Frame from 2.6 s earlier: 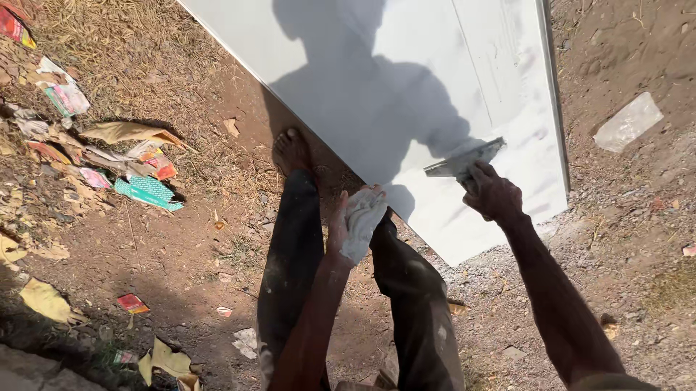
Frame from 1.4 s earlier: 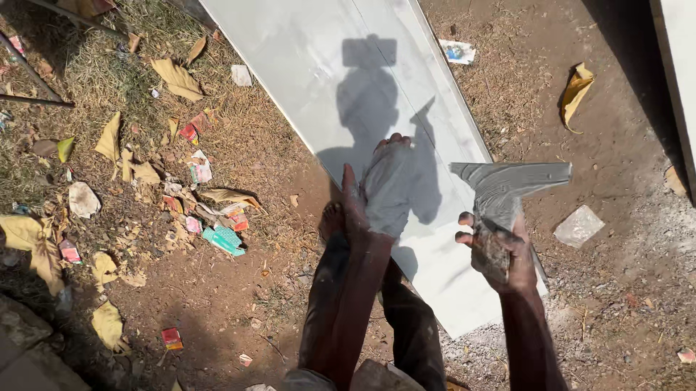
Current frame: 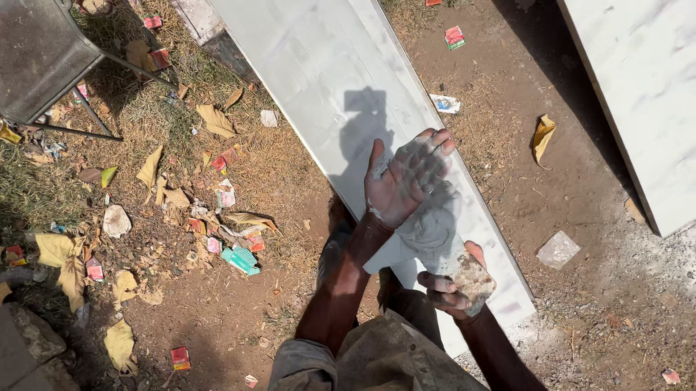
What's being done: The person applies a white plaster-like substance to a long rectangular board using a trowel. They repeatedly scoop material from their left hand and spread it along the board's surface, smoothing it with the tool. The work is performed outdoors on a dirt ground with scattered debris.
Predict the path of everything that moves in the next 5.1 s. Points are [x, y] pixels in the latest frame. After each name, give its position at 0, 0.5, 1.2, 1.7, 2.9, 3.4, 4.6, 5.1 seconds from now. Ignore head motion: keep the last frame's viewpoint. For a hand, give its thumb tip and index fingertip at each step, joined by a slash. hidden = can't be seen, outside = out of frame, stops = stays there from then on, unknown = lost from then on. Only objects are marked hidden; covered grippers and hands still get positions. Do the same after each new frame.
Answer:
wide metal putty trowel: [444, 248] [350, 84] [322, 78] outside outside outside [359, 22] [376, 68]
left hand: [370, 137]/[428, 130] [315, 69]/[355, 58] [278, 0]/[304, 8] [273, 71]/[302, 77] [294, 125]/[317, 124] [300, 118]/[324, 116] [306, 47]/[328, 46] [309, 21]/[336, 22]
right hand: [473, 240]/[429, 242] [362, 117]/[355, 76] [334, 99]/[330, 79] outside outside outside [361, 49]/[366, 16] [376, 88]/[377, 65]

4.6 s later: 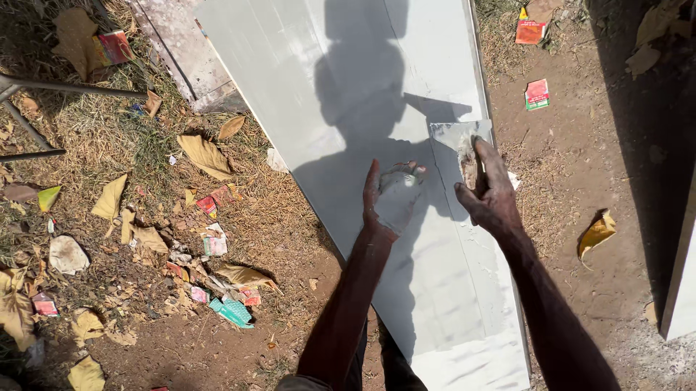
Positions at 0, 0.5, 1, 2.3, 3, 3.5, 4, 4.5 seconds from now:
wide metal putty trowel: [463, 147] [483, 248] [464, 135] [459, 149] [500, 294] [515, 373] [480, 226] [503, 262]
left hand: [374, 169]/[406, 165] [411, 197]/[444, 177] [361, 194]/[390, 189] [371, 270]/[395, 265] [447, 303]/[453, 285] [466, 342]/[477, 315] [418, 339]/[425, 332] [430, 359]/[440, 350]
right hand: [456, 189]/[477, 144] [478, 286]/[483, 240] [466, 176]/[476, 136] [455, 178]/[462, 143] [501, 322]/[500, 293] outside/[498, 377] [481, 260]/[488, 229] [497, 291]/[512, 264]

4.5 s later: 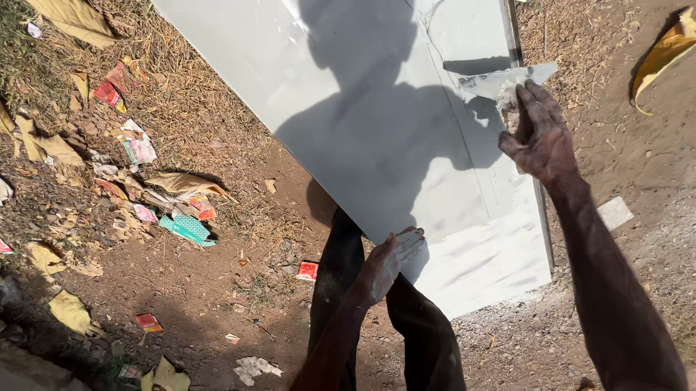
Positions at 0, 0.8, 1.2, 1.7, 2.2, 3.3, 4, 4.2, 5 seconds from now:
wide metal putty trowel: [505, 89] [506, 172] [520, 206] [512, 251] [503, 280] outside outside outside outside
left hand: [393, 240]/[416, 233] [410, 254]/[426, 248] [425, 253]/[435, 248] [463, 208]/[485, 218] [405, 221]/[464, 186] [108, 26]/[179, 7] [108, 9]/outside [110, 6]/outside [119, 22]/[189, 8]
right hand: [497, 138]/[518, 88] [504, 202]/[507, 178] [513, 233]/[520, 215] [504, 289]/[529, 256] [502, 326]/[517, 283] outside unknown

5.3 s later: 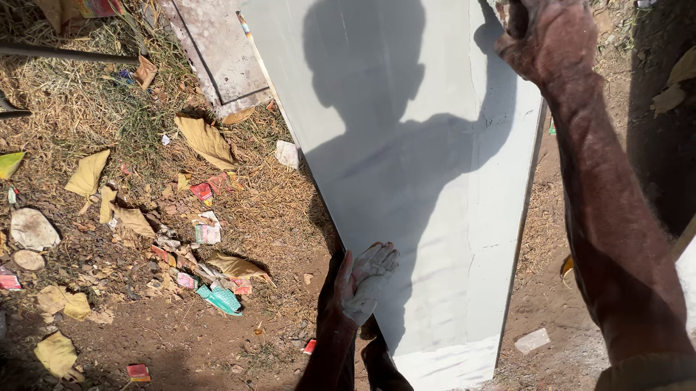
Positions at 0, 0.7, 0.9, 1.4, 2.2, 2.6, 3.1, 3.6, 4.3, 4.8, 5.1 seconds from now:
wide metal putty trowel: [505, 11] [547, 260] [459, 260] [514, 19] outside [484, 14] [497, 244] [490, 326] [508, 20] outside outside
left hand: [347, 252]/[382, 245] [406, 197]/[456, 192] [403, 200]/[451, 192] [353, 243]/[387, 231] [341, 277]/[371, 272] [344, 276]/[373, 267] [377, 292]/[400, 280] [431, 273]/[476, 271] [344, 259]/[375, 248] [324, 282]/[353, 273] [328, 282]/[359, 271]
right hand: [504, 51]/[522, 18] [530, 318]/[519, 257] [451, 306]/[471, 264] [499, 84]/[533, 19] [485, 22]/outside [489, 72]/[514, 33] [497, 270]/[497, 246] [493, 375]/[497, 329] [498, 81]/[533, 28] [495, 18]/[514, 1] [492, 16]/[507, 10]

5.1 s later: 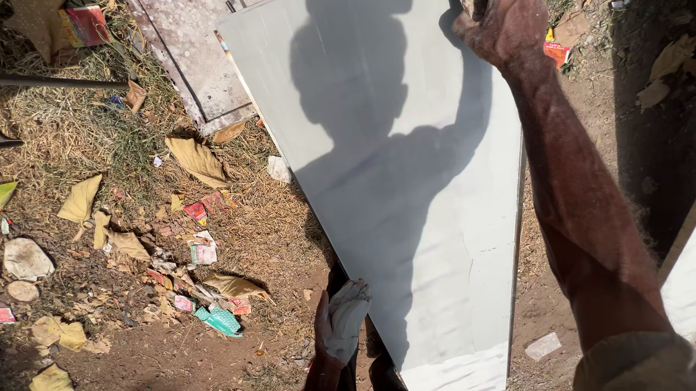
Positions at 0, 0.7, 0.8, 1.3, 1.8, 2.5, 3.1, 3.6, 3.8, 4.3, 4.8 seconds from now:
wide metal putty trowel: [472, 7] [475, 163] [477, 201] [480, 305] [490, 354] outside [484, 338] [478, 316] [476, 308] [501, 390] outside
left hand: [320, 295]/[352, 282] [344, 329]/[374, 313] [352, 350]/[380, 334] outside outside/[420, 389] outside outside/[436, 379] outside/[398, 388] outside/[407, 386] [426, 390]/[435, 382] outside
right hand: [467, 23]/[481, 16] [471, 207]/[483, 167] [476, 239]/[484, 203] [476, 330]/[485, 308] [486, 374]/[486, 355] outside [475, 360]/[486, 341] unknown

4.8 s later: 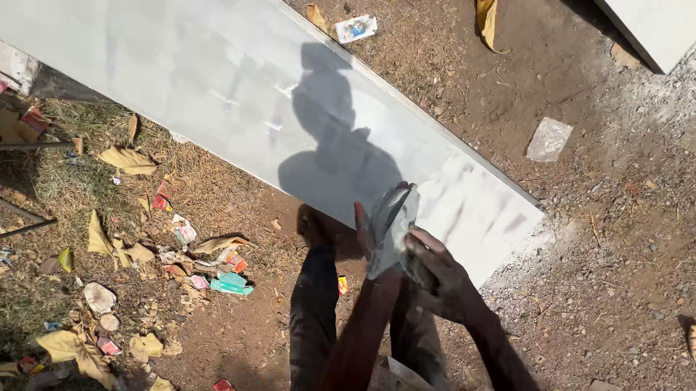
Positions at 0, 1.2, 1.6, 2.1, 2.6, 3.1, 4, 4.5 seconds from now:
wide metal putty trowel: [396, 234] outside outside outside outside outside outside [494, 82]
left hand: [356, 202]/[404, 188] outside outside outside outside outside outside [640, 347]/[547, 265]
right hand: [422, 291]/[420, 247] outside outside outside outside outside outside [555, 13]/[539, 48]

